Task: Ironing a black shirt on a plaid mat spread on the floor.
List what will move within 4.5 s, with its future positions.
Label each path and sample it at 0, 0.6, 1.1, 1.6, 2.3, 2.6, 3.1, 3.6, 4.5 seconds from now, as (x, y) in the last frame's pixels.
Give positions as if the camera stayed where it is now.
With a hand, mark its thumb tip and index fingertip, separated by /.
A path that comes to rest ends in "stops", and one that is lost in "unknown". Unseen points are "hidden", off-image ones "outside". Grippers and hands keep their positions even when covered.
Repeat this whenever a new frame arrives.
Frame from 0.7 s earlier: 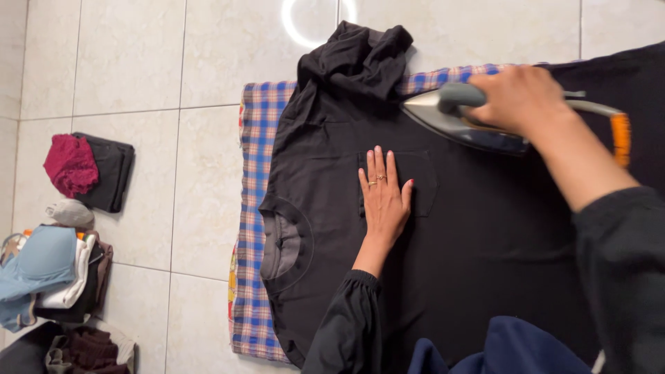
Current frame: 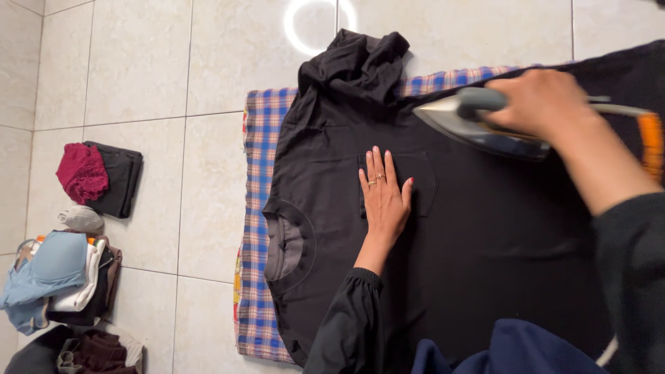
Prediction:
grey clothes iron: (483, 123) (477, 143) (468, 222) (524, 235) (534, 243) (465, 248) (411, 278) (404, 293) (635, 298)
left hand: (409, 178)/(385, 152) (412, 179)/(388, 151) (396, 223)/(374, 197) (387, 246)/(367, 222) (404, 256)/(388, 228) (400, 264)/(382, 237) (367, 297)/(344, 274) (353, 311)/(326, 294) (450, 308)/(422, 277)
right hand: (480, 115)/(490, 101) (478, 135)/(486, 119) (457, 218)/(474, 199) (532, 231)/(563, 224) (547, 237)/(569, 227) (468, 246)/(487, 232) (396, 283)/(410, 269) (393, 302)/(404, 285) (649, 299)/outside

